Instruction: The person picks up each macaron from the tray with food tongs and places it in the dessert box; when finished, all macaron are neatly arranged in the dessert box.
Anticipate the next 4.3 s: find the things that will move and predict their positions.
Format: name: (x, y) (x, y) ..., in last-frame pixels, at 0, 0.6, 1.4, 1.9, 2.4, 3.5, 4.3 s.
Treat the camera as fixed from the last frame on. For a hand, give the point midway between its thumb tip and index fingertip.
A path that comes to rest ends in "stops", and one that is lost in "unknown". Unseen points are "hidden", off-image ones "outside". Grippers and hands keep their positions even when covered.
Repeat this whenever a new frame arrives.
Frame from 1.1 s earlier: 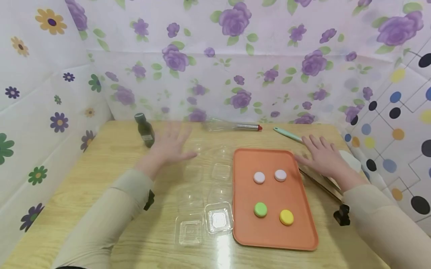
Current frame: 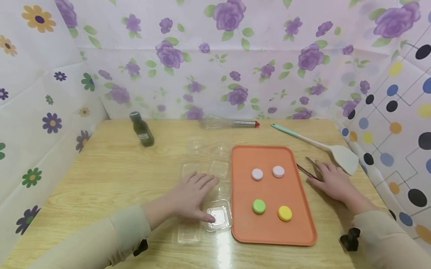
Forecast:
metal food tongs: (327, 187) (331, 183) (317, 192) (323, 207) (327, 210) (266, 208) (263, 210)
yellow macaron: (285, 214) (285, 214) (285, 214) (285, 214) (284, 213) (223, 216) (218, 219)
left hand: (215, 196) (213, 211) (214, 214) stops
right hand: (307, 168) (313, 168) (288, 186) (291, 205) (289, 211) (234, 212) (231, 216)

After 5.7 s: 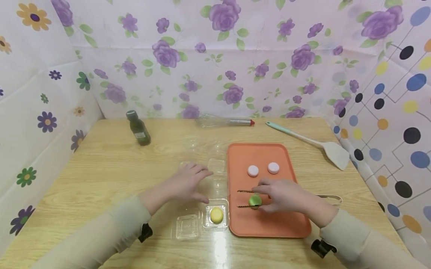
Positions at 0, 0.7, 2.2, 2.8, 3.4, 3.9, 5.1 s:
metal food tongs: (286, 199) (301, 201) (286, 184) (266, 165) (255, 162) (255, 163) (293, 167)
green macaron: (255, 202) (255, 202) (243, 178) (226, 160) (218, 161) stops
left hand: (209, 185) (209, 159) stops
right hand: (252, 199) (268, 199) (254, 181) (236, 163) (226, 163) (226, 163) (262, 161)

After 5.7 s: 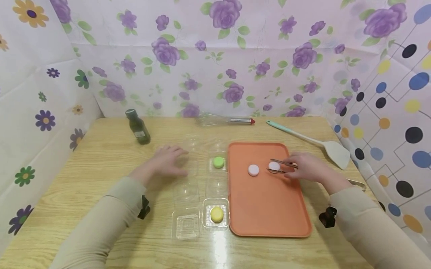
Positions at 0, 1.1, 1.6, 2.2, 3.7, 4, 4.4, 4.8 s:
metal food tongs: (313, 175) (285, 164) (254, 159) (231, 159) (224, 163) (231, 163) (254, 166) (272, 169)
pale pink macaron: (274, 166) (247, 155) (216, 155) (195, 159) (187, 163) stops
right hand: (279, 169) (254, 159) (224, 158) (204, 161) (199, 165) (205, 161) (225, 163) (243, 162)

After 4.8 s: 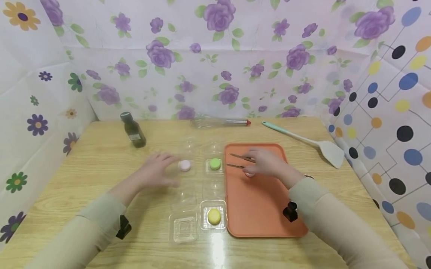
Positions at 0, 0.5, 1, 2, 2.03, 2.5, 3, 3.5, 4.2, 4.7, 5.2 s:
metal food tongs: (268, 170) (279, 174) (285, 175) (288, 175) (288, 175) (279, 176) (255, 184) (231, 198) (221, 204) (230, 201) (257, 196)
pale pink macaron: (249, 173) (249, 173) (249, 173) (250, 169) (249, 168) (238, 171) (214, 186) (190, 211) (182, 222) stops
left hand: (179, 169) (175, 189) (179, 211) (178, 223) (178, 222) (177, 219) stops
right hand: (239, 163) (249, 169) (255, 170) (256, 171) (256, 171) (246, 173) (225, 185) (201, 206) (193, 216) (202, 211) (226, 199)

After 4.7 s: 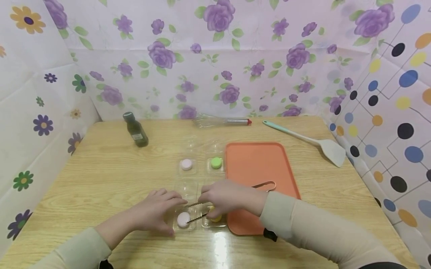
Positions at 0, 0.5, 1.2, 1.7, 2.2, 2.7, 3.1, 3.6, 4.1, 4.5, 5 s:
metal food tongs: (230, 199) (257, 193) (290, 184) (312, 182) (323, 181) (326, 184) (327, 185) (330, 188) stops
left hand: (179, 216) (178, 215) (181, 211) (190, 205) (197, 192) (198, 185) (200, 182) (202, 182) (204, 181) (205, 179) (206, 174)
right hand: (203, 209) (227, 197) (258, 180) (284, 171) (298, 167) (301, 167) (296, 163) (249, 171) (225, 181) (223, 180) (222, 173)

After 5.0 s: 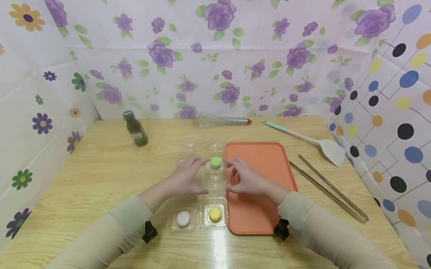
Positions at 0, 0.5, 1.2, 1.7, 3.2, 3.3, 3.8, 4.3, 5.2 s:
left hand: (206, 174) (206, 174) (207, 176) (208, 184) (205, 210) (206, 210) (206, 209) (196, 191) (172, 185)
right hand: (222, 173) (220, 171) (219, 168) (221, 174) (220, 210) (220, 210) (220, 210) (211, 188) (192, 182)

